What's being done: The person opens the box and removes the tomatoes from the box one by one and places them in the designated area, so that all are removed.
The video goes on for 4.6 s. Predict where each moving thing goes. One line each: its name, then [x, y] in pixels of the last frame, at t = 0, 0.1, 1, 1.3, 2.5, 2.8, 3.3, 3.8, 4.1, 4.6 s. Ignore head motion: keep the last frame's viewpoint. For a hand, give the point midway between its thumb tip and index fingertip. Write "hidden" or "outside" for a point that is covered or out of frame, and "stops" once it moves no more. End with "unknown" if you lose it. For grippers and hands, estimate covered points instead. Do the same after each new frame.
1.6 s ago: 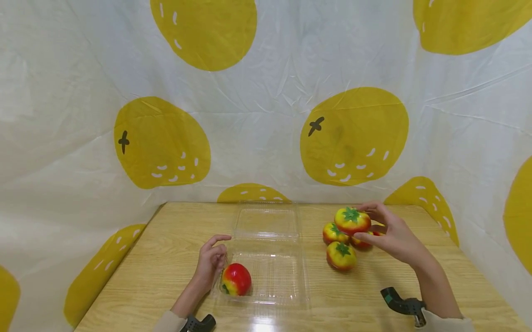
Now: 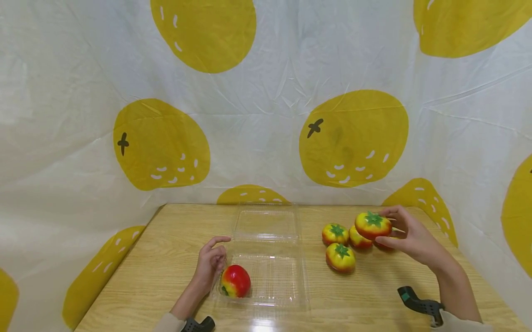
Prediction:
red and yellow tomato: [373, 225] [374, 226] [379, 231] [379, 235] [377, 247] [377, 250] [376, 255] [375, 256] stops
right hand: [386, 228] [387, 228] [388, 230] [386, 234] [383, 250] [384, 253] [383, 255] stops

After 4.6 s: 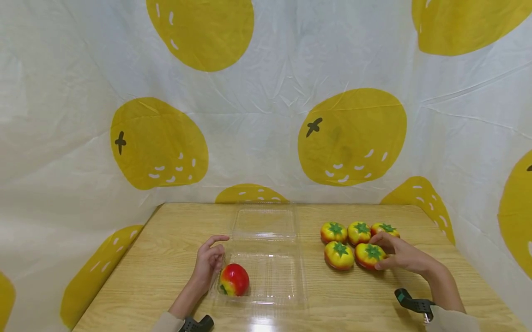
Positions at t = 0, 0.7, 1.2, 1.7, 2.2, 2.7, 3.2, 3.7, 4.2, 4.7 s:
right hand: [379, 256] [380, 255] [379, 256] [380, 256] [385, 253] [385, 245] [378, 236] [371, 229] [366, 228] [359, 227]

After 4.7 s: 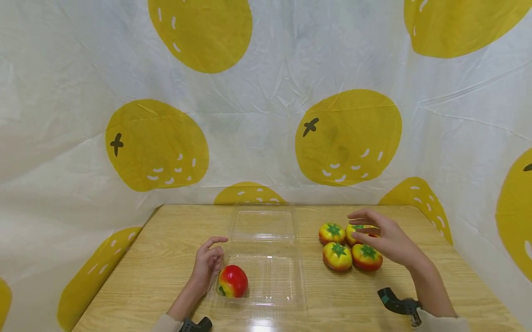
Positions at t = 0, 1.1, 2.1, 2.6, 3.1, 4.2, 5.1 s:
right hand: [357, 227] [326, 232] [269, 246] [253, 259] [243, 272] [239, 279] [238, 283]

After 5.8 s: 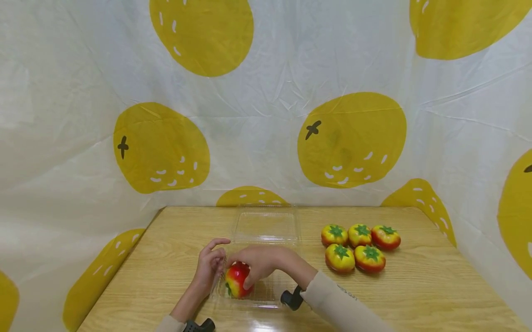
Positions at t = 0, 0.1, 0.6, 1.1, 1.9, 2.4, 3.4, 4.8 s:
red and yellow tomato: [239, 280] [240, 278] [242, 273] [245, 266] [257, 260] [264, 257] [284, 250] [307, 238]
right hand: [241, 281] [242, 280] [244, 275] [249, 266] [261, 261] [268, 256] [292, 249] [315, 239]

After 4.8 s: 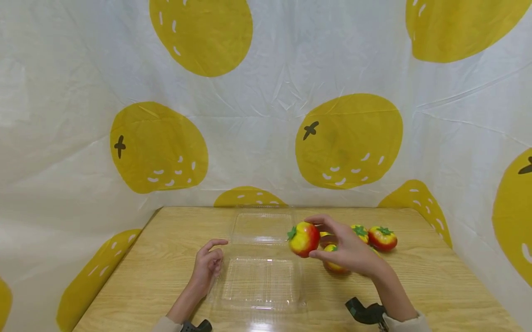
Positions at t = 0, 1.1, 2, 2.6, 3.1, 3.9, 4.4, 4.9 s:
red and yellow tomato: [304, 239] [318, 230] [334, 226] [342, 224] [352, 221] [369, 221] [380, 222] [390, 224]
right hand: [312, 239] [328, 230] [345, 225] [354, 224] [362, 222] [380, 220] [389, 223] [400, 224]

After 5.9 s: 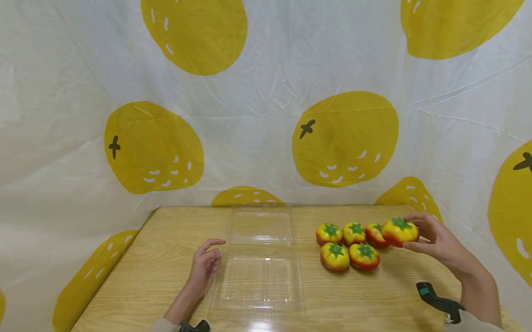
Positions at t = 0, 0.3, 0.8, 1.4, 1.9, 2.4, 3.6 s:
red and yellow tomato: [400, 232] [403, 237] [405, 243] [402, 249] [399, 255] [395, 257] [394, 259]
right hand: [412, 231] [411, 234] [412, 243] [409, 250] [408, 255] [404, 258] [403, 258]

